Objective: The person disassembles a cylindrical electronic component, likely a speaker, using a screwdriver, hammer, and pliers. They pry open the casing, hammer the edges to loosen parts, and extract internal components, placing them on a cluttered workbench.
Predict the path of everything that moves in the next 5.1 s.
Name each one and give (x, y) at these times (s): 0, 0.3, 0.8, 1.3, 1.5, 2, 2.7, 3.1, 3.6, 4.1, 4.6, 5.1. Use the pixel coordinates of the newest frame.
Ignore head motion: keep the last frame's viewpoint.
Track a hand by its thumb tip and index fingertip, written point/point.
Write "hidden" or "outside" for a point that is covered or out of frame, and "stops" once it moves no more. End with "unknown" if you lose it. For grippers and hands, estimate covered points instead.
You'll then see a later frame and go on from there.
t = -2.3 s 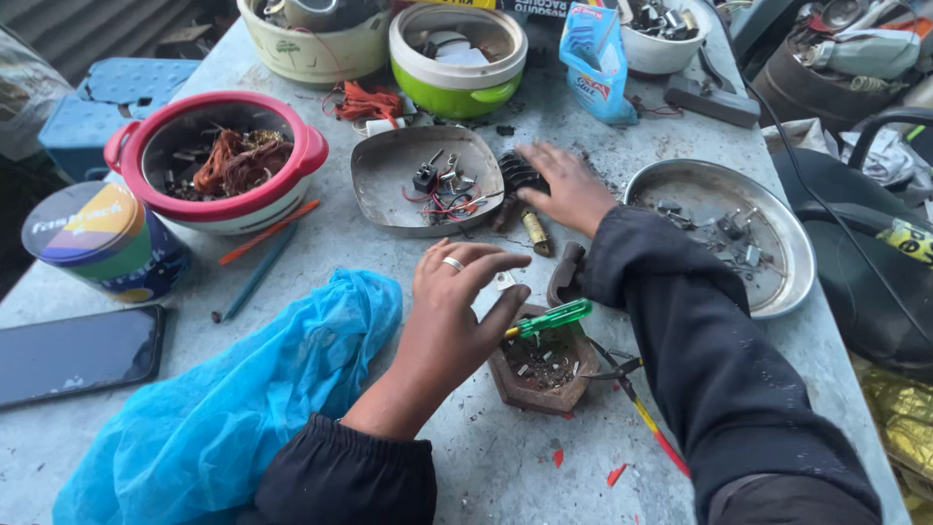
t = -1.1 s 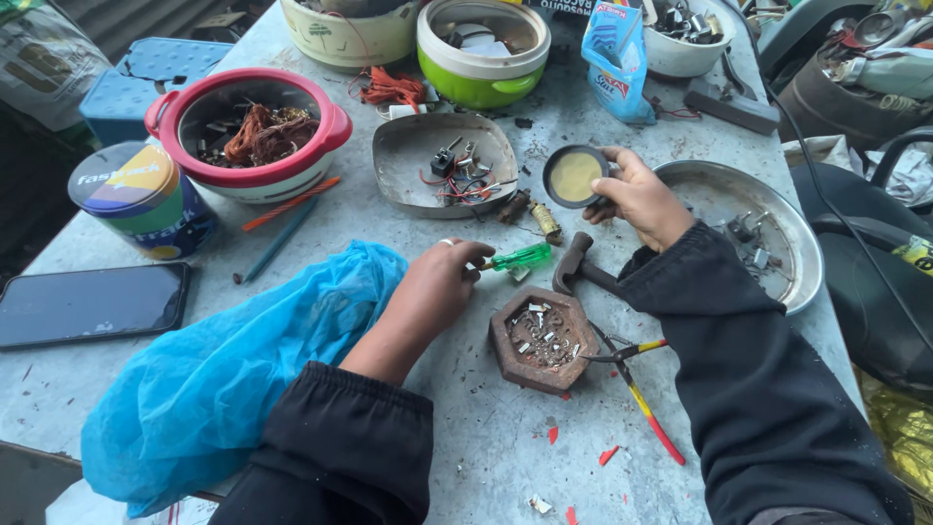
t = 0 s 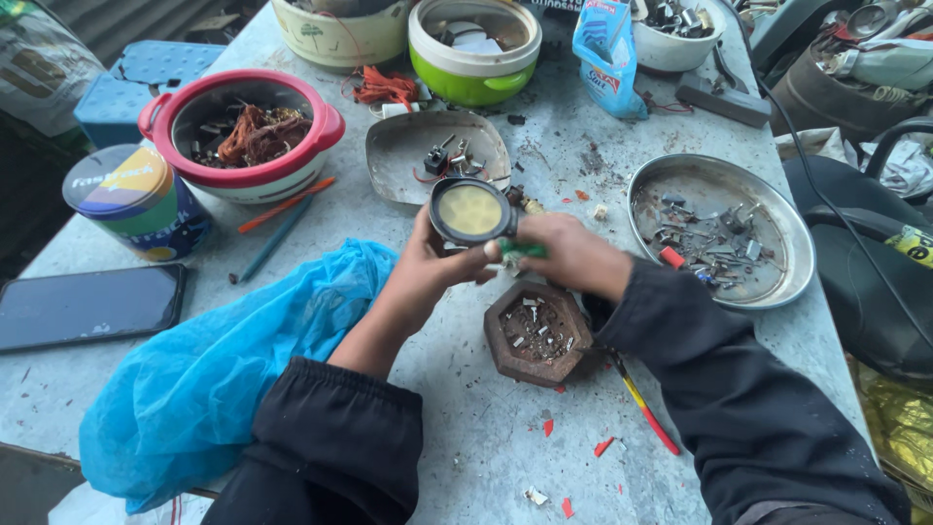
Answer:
round black speaker-like component with yellowish face: (471, 213) (434, 193) (472, 241) (479, 259) (479, 266) (479, 269) (476, 282) (477, 277) (485, 280) (484, 295) (515, 306) (538, 331)
green-handled screwdriver: (513, 251) (528, 200) (561, 210) (557, 350) (555, 349) (552, 351) (549, 354) (547, 343) (557, 378) (556, 376) (593, 308) (561, 311)
left hand: (491, 253)/(466, 198) (457, 222)/(433, 181) (428, 206)/(480, 192) (427, 217)/(504, 222) (435, 222)/(507, 230) (449, 231)/(498, 224) (480, 267)/(490, 241) (452, 243)/(480, 228) (481, 269)/(497, 238) (467, 275)/(487, 248) (489, 268)/(503, 248) (549, 297)/(555, 298)
right hand: (524, 265)/(516, 242) (541, 214)/(527, 191) (572, 230)/(552, 235) (569, 375)/(540, 328) (566, 373)/(531, 325) (563, 374)/(527, 327) (551, 384)/(510, 332) (551, 365)/(503, 323) (572, 384)/(520, 355) (555, 396)/(514, 346) (588, 328)/(572, 289) (566, 336)/(557, 307)

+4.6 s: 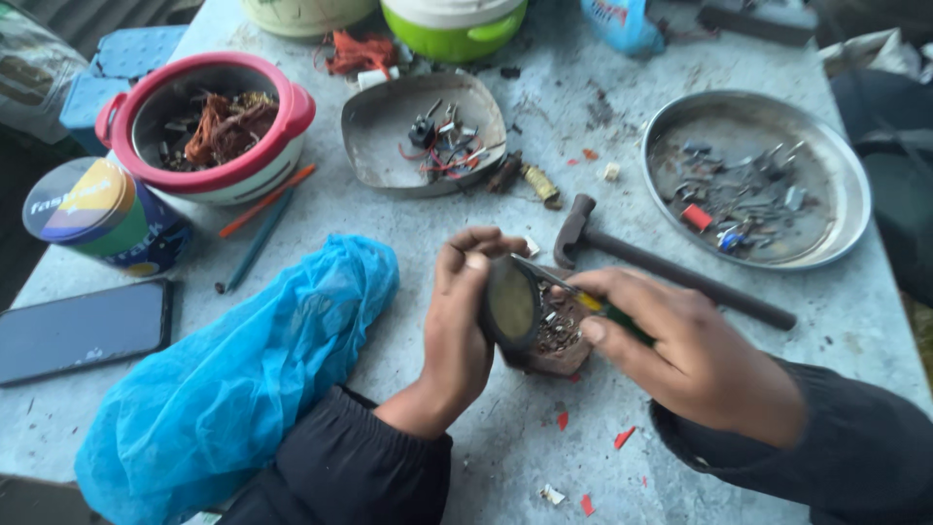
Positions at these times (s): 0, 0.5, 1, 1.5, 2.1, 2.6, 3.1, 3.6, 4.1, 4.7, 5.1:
round black speaker-like component with yellowish face: (509, 303) (534, 336) (515, 335) (515, 335) (515, 335) (515, 335) (515, 335) (516, 311) (525, 298) (500, 286) (498, 287)
green-handled screwdriver: (598, 306) (565, 302) (614, 271) (601, 294) (585, 266) (587, 284) (586, 301) (653, 305) (637, 369) (587, 375) (583, 371)
left hand: (474, 263)/(491, 235) (544, 296)/(552, 295) (531, 312)/(540, 286) (536, 322)/(548, 296) (501, 282)/(497, 270) (517, 288)/(509, 289) (528, 304)/(523, 295) (517, 375)/(519, 254) (519, 361)/(537, 234) (441, 259)/(520, 233) (474, 267)/(520, 236)
right hand: (592, 332)/(571, 284) (572, 331)/(560, 296) (628, 297)/(616, 240) (635, 305)/(614, 274) (648, 278)/(636, 246) (618, 302)/(612, 274) (612, 325)/(599, 288) (672, 328)/(648, 288) (651, 393)/(600, 345) (607, 394)/(553, 356) (603, 388)/(556, 357)

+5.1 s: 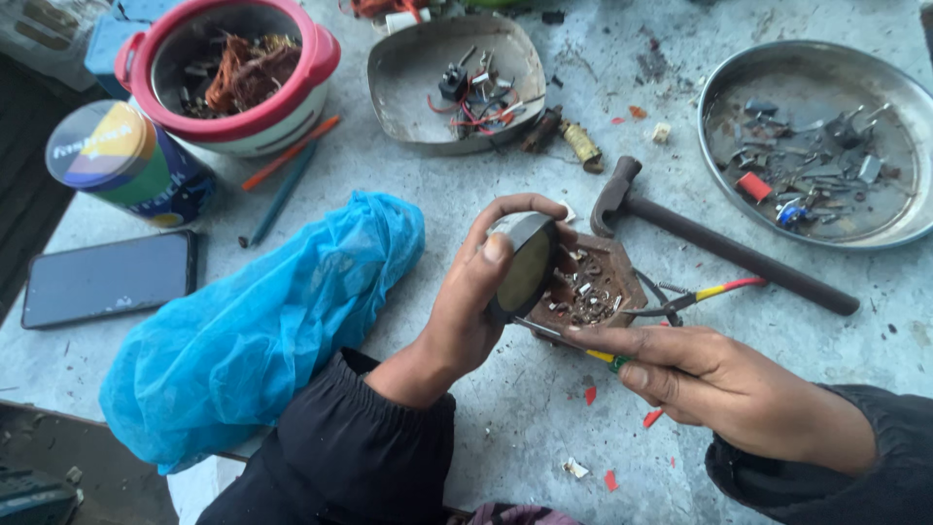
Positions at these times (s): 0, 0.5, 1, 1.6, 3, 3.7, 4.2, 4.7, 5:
round black speaker-like component with yellowish face: (522, 267) (518, 267) (508, 258) (498, 258) (490, 253) (501, 261) (510, 265) (503, 259) (520, 275)
green-handled screwdriver: (611, 360) (608, 362) (602, 358) (588, 351) (645, 313) (630, 313) (616, 307) (637, 287) (661, 295)
left hand: (496, 244)/(552, 209) (515, 251)/(552, 208) (518, 255)/(540, 210) (506, 261)/(511, 209) (445, 205)/(512, 187) (467, 215)/(526, 195) (511, 240)/(537, 209) (471, 210)/(531, 200) (481, 205)/(565, 214)
right hand: (631, 381)/(582, 342) (623, 380)/(570, 337) (616, 375)/(576, 331) (617, 392)/(557, 333) (670, 352)/(640, 287) (665, 353)/(626, 293) (638, 343)/(606, 290) (665, 329)/(634, 281) (662, 334)/(659, 268)

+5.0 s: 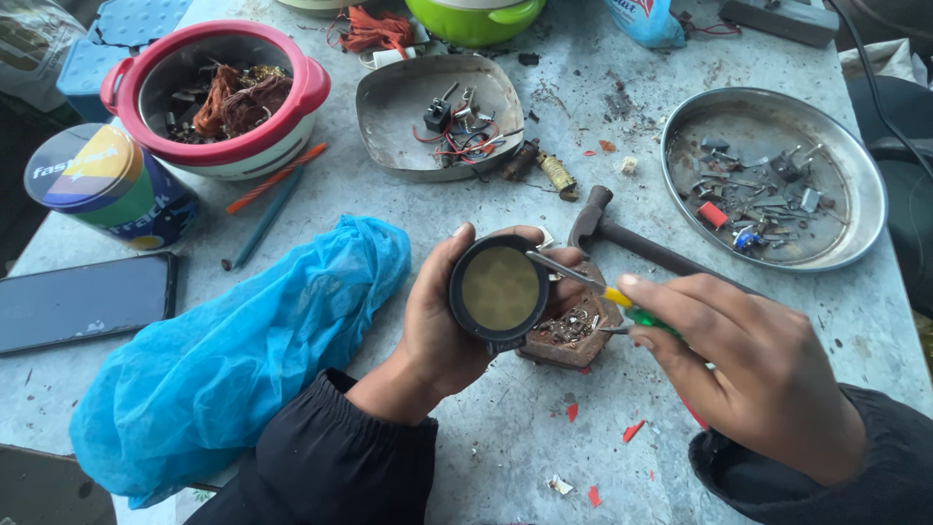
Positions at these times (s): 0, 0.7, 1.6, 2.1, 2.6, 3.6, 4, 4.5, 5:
round black speaker-like component with yellowish face: (499, 289) (492, 253) (548, 285) (557, 296) (557, 298) (564, 302) (568, 300) (558, 316) (556, 294)
green-handled screwdriver: (627, 305) (637, 203) (624, 213) stops
rusty claw hammer: (671, 261) (671, 261) (679, 185) (863, 328) (650, 308) outside outside (803, 290) (697, 313)
left hand: (460, 225)/(538, 234) (488, 247)/(488, 210) (550, 308)/(542, 235) (559, 325)/(553, 272) (562, 329)/(557, 278) (561, 330)/(555, 280) (565, 331)/(562, 281) (550, 334)/(559, 286) (547, 317)/(555, 268)
right hand: (629, 340)/(624, 279) (648, 238)/(636, 207) (701, 219)/(687, 186) (739, 324)/(737, 298) (700, 379)/(698, 332) (888, 375)/(913, 323) outside/(927, 373) (780, 336)/(798, 263) (702, 355)/(705, 301)

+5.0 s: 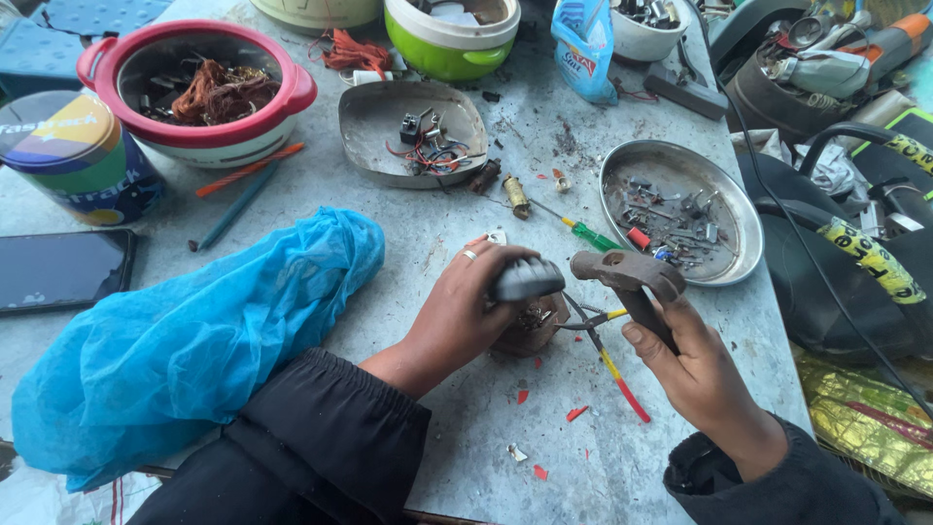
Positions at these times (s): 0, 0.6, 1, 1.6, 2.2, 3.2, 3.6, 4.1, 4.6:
round black speaker-like component with yellowish face: (526, 280) (530, 283) (528, 277) (495, 254) (517, 272) (528, 273) (525, 280) (521, 277) (523, 272)
rusty claw hammer: (636, 296) (677, 318) (677, 319) (701, 276) (617, 276) (787, 323) (799, 312) (763, 316) (858, 292)
left hand: (517, 301)/(528, 256) (516, 305)/(540, 253) (518, 287)/(536, 244) (498, 247)/(492, 222) (520, 284)/(512, 241) (511, 295)/(519, 252) (505, 297)/(527, 260) (522, 293)/(519, 247) (519, 288)/(512, 242)
right hand: (636, 340)/(638, 297) (663, 350)/(666, 337) (649, 349)/(649, 320) (677, 317)/(692, 263) (618, 320)/(620, 275) (694, 345)/(691, 327) (705, 374)/(702, 364) (700, 351)/(701, 325) (770, 321)/(754, 322)

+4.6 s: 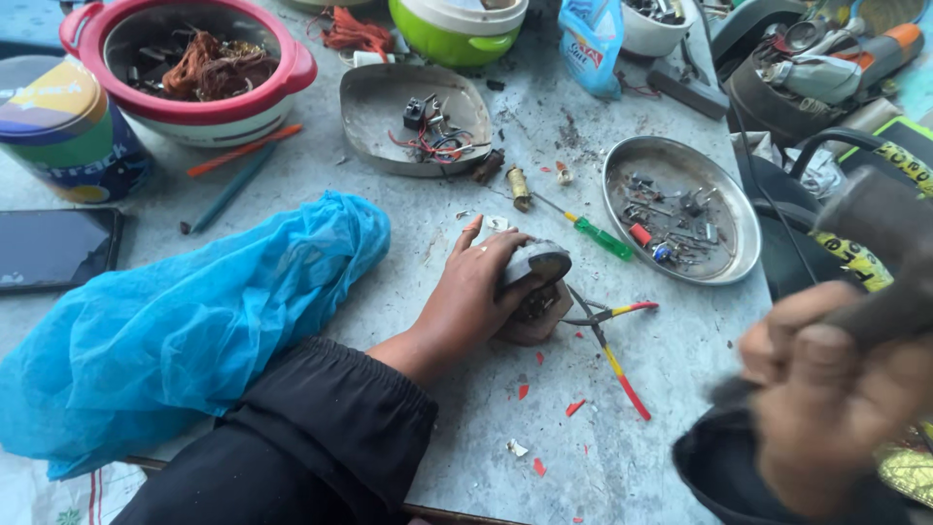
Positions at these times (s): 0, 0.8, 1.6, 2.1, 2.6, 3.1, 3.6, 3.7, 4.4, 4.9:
rusty claw hammer: (867, 299) (749, 319) (662, 279) (622, 285) (853, 303) (629, 283) (706, 289) (811, 302) (694, 280) (596, 286)
left hand: (529, 284)/(525, 239) (532, 292)/(526, 244) (526, 274)/(510, 218) (534, 278)/(526, 240) (532, 277)/(525, 231) (532, 293)/(525, 251) stops
right hand: (780, 324)/(763, 325) (668, 317)/(671, 285) (648, 323)/(659, 271) (625, 334)/(628, 286) (756, 336)/(745, 329) (635, 339)/(644, 279) (677, 323)/(669, 319) (668, 324)/(665, 313) (646, 317)/(649, 288) (626, 324)/(621, 276)

